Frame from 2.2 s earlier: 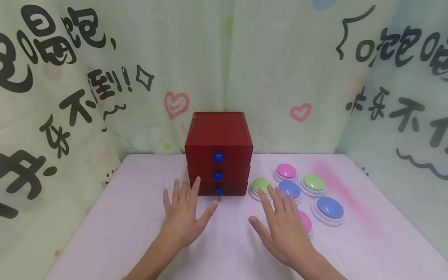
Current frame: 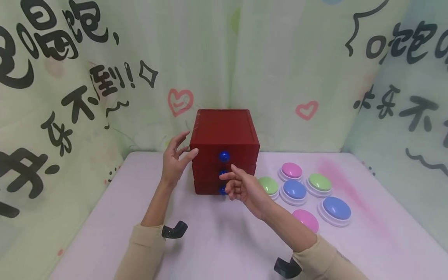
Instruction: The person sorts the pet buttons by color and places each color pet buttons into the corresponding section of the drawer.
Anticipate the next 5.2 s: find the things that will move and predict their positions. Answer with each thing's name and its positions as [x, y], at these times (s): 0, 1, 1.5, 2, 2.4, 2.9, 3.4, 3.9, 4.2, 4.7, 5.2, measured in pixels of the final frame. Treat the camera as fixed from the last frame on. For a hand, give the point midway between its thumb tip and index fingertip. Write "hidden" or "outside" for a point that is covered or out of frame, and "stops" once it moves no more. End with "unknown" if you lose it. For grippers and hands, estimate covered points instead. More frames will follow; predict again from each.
red drawer with blue knob: [224, 154] [225, 154] [225, 158] [225, 165] [226, 168] [226, 173] stops
right hand: [232, 172] [225, 158] [226, 164] [226, 175] [225, 180] [225, 187] [217, 208] [234, 211] [242, 217] [259, 209] [272, 187]

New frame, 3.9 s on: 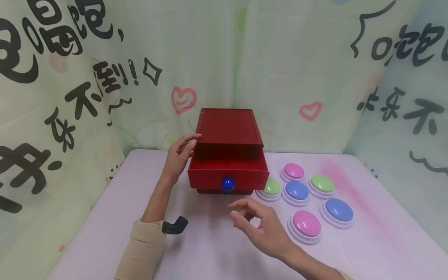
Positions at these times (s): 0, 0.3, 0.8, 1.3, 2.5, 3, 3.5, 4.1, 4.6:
green pet button with white base: [270, 188] [270, 188] [270, 188] [270, 188] [268, 188] [268, 189] [271, 183] [279, 166] [282, 161]
right hand: [237, 211] [245, 217] [262, 209] [274, 187] [268, 186] [267, 187] [269, 180] [284, 162] [287, 158]

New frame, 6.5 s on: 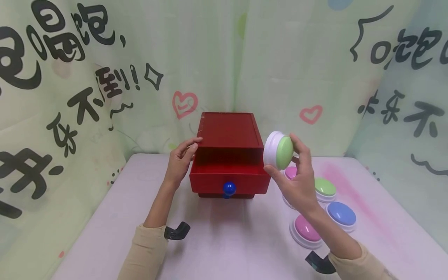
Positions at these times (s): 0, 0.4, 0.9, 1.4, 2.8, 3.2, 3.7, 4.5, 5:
green pet button with white base: [279, 151] [266, 152] [251, 146] [239, 146] [216, 157] [211, 169] stops
right hand: [282, 151] [270, 152] [255, 146] [242, 147] [218, 158] [218, 163] [218, 164] [232, 162] [242, 161]

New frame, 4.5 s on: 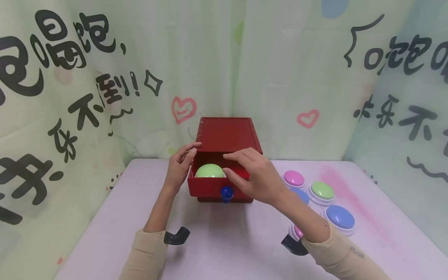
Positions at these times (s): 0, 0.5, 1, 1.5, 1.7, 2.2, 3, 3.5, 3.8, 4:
right hand: [230, 166] [240, 164] [259, 159] [275, 154] [281, 154] [298, 150] [310, 154] [312, 165] [314, 170] [314, 173]

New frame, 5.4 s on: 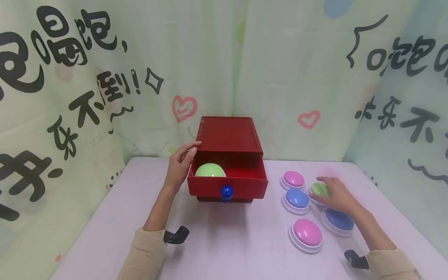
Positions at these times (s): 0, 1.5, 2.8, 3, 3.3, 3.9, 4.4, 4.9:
green pet button with white base: [320, 192] [319, 193] [316, 188] [315, 187] [314, 183] [315, 175] [311, 172] [301, 172]
right hand: [317, 186] [318, 188] [316, 182] [315, 182] [315, 177] [320, 167] [317, 166] [311, 167]

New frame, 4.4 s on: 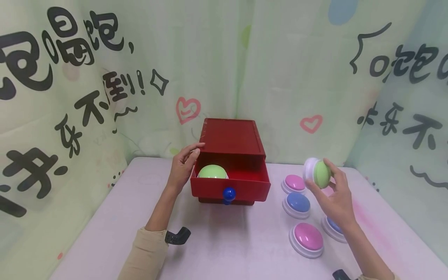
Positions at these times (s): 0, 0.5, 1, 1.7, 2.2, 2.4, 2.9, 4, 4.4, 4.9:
green pet button with white base: [317, 173] [311, 172] [307, 172] [291, 166] [280, 165] [277, 164] [268, 160] [253, 164] [253, 165] [245, 175]
right hand: [319, 170] [313, 171] [309, 172] [294, 168] [282, 167] [279, 165] [271, 161] [255, 164] stops

